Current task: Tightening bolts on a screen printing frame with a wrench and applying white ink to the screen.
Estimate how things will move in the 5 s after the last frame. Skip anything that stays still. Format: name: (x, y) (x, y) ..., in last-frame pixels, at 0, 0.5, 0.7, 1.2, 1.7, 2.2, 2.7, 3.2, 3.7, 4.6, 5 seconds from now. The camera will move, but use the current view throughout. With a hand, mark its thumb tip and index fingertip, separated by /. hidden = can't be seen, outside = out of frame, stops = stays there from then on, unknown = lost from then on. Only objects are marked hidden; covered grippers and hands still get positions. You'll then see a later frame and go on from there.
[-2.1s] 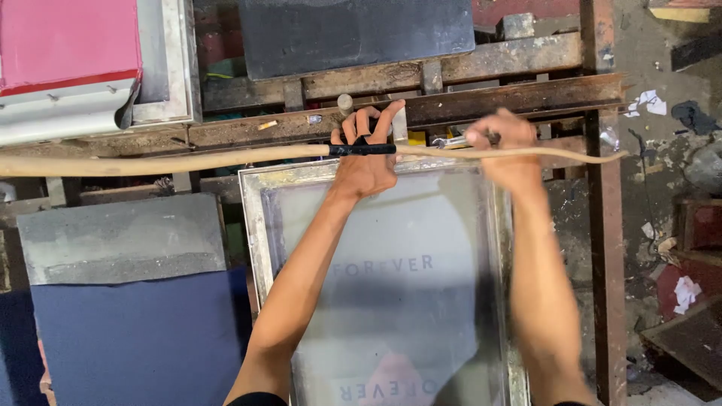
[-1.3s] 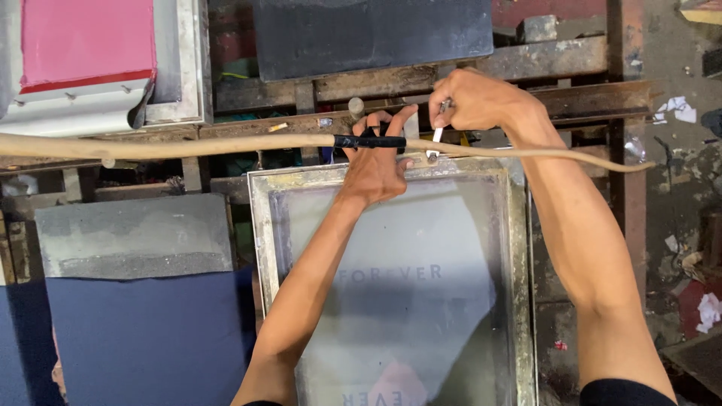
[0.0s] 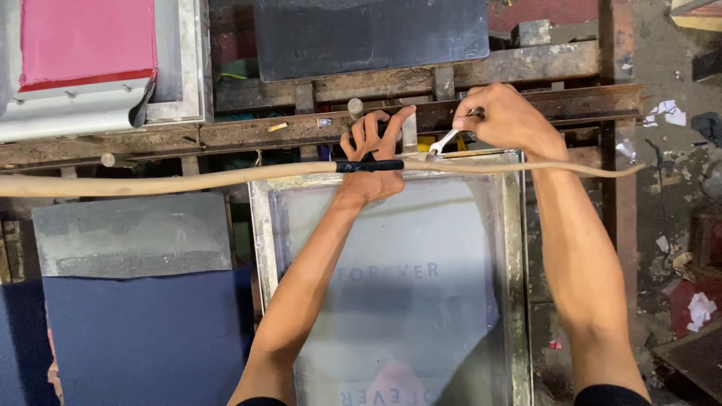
small silver wrench: (451, 135) (456, 153) (427, 180) (459, 141) (444, 133) (445, 139) (437, 180) (451, 132) (440, 132) (458, 148) (460, 155)
left hand: (389, 162)/(409, 108) (402, 156)/(408, 106) (408, 160)/(409, 110) (410, 160)/(409, 109) (409, 159)/(408, 110) (409, 160)/(408, 109) (405, 163)/(408, 113) (408, 162)/(408, 112) stops
right hand: (457, 123)/(456, 127) (475, 169)/(464, 175) (422, 191)/(409, 214) (467, 129)/(467, 127) (442, 121)/(442, 124) (448, 131)/(451, 137) (442, 189)/(438, 205) (458, 120)/(460, 121) (436, 116)/(438, 121) (466, 136)/(468, 140) (472, 166)/(472, 164)

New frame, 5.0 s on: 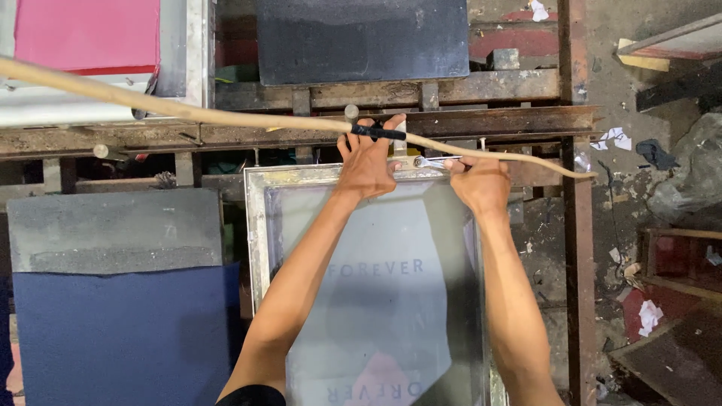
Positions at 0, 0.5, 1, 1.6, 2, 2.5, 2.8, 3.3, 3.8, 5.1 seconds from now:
small silver wrench: (442, 161) (436, 172) (427, 180) (423, 180) (419, 181) (414, 181) (408, 182) (406, 182) (390, 214) (448, 190)
aluminium printing screen with FOREVER stencil: (376, 291) (375, 291) (373, 291) (375, 292) (377, 292) (378, 293) (378, 293) (379, 290) (397, 292) (387, 297)
left hand: (401, 166)/(400, 115) (399, 163)/(398, 116) (397, 164)/(397, 118) (396, 166)/(397, 115) (397, 164)/(398, 117) (398, 162)/(398, 117) (398, 163)/(399, 117) (396, 163)/(399, 118) (398, 159)/(400, 112) (390, 164)/(396, 159)
right hand: (453, 172)/(453, 170) (446, 179)/(449, 182) (436, 189)/(429, 204) (425, 190)/(417, 210) (420, 191)/(410, 214) (411, 195)/(399, 213) (401, 199)/(389, 215) (394, 199)/(383, 206) (393, 232)/(379, 231) (454, 206)/(447, 205)

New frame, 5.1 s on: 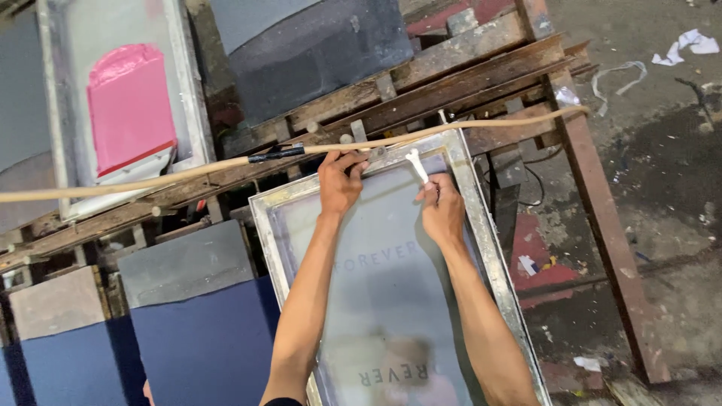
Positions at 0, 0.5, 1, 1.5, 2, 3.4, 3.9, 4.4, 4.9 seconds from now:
small silver wrench: (421, 171) (411, 158) (409, 132) (389, 132) (386, 140) (412, 150) (386, 133) (387, 134) (409, 141)
left hand: (365, 162)/(367, 157) (361, 165)/(358, 158) (362, 167)/(353, 160) (369, 166)/(358, 162) (364, 171)/(360, 165) (369, 166)/(360, 163) (365, 172)/(365, 163) (363, 172)/(361, 183) (373, 168)/(363, 163)
right hand: (431, 185)/(425, 186) (399, 160)/(403, 173) (414, 128)/(418, 133) (388, 125)/(391, 125) (405, 118)/(389, 128) (420, 148)/(428, 155) (404, 115)/(383, 129) (394, 124)/(388, 123) (412, 149)/(421, 150)

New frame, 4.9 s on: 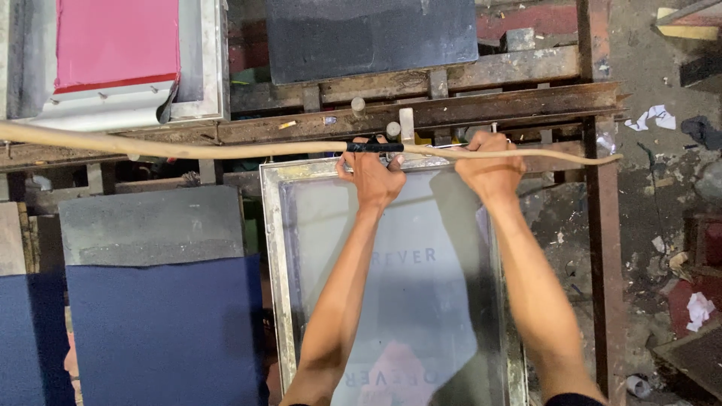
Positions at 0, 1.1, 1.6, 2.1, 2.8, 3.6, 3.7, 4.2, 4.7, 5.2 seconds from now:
small silver wrench: (453, 145) (416, 171) (453, 218) (506, 238) (512, 240) (507, 239) (505, 238) (504, 236) (431, 145) (398, 140)
aluminium printing screen with FOREVER stencil: (391, 282) (392, 283) (397, 285) (408, 289) (415, 292) (415, 294) (415, 294) (410, 295) (399, 299) (380, 297)
left hand: (396, 163)/(388, 156) (394, 161)/(387, 154) (395, 158)/(386, 150) (395, 159)/(384, 147) (398, 155)/(396, 143) (406, 158)/(398, 147) (405, 159)/(397, 148) (388, 168)/(391, 143) (299, 224)/(283, 209) (298, 230)/(277, 207)
right hand: (456, 154)/(462, 158) (403, 182)/(402, 194) (447, 227)/(441, 226) (502, 239)/(503, 242) (503, 238)/(506, 241) (501, 238)/(503, 242) (501, 237)/(502, 241) (510, 242)/(504, 239) (434, 145)/(435, 145) (408, 127)/(411, 132)

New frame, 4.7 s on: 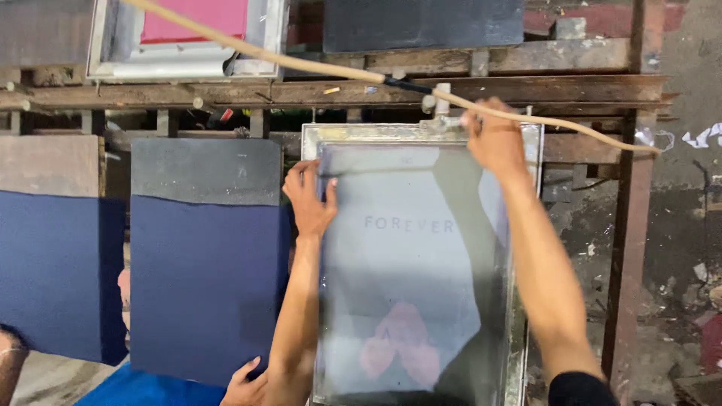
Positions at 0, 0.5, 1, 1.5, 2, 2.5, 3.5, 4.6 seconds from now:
small silver wrench: (466, 121) (434, 112) (448, 122) (409, 153) (441, 117) (436, 112) (397, 144) (431, 143)
aluminium printing screen with FOREVER stencil: (415, 259) (398, 253) (397, 252) (402, 257) (399, 253) (400, 250) (400, 258) (404, 255)
right hand: (468, 121)/(470, 121) (446, 100)/(448, 105) (457, 114)/(463, 116) (404, 159)/(413, 157) (463, 107)/(450, 110) (452, 97)/(454, 97) (389, 140)/(379, 148) (427, 165)/(425, 171)

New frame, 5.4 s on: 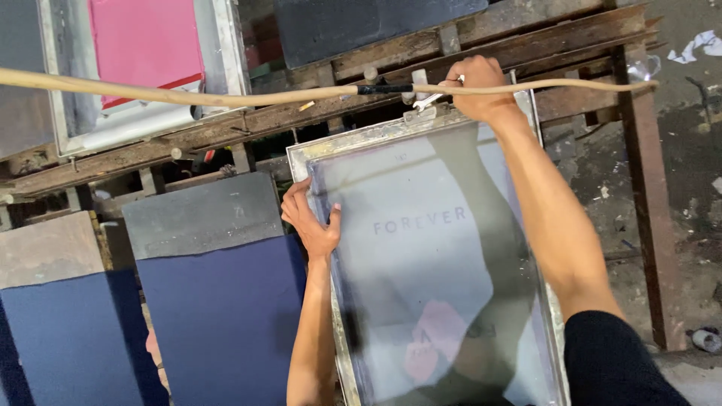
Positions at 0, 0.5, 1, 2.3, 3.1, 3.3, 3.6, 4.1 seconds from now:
small silver wrench: (434, 97) (432, 128) (393, 164) (473, 90) (420, 103) (424, 107) (419, 136) (417, 153)
right hand: (455, 85)/(452, 93) (426, 139)/(441, 151) (397, 174)/(394, 178) (479, 112)/(482, 116) (422, 88)/(431, 79) (452, 95)/(441, 94) (420, 147)/(431, 158) (432, 162)/(432, 169)

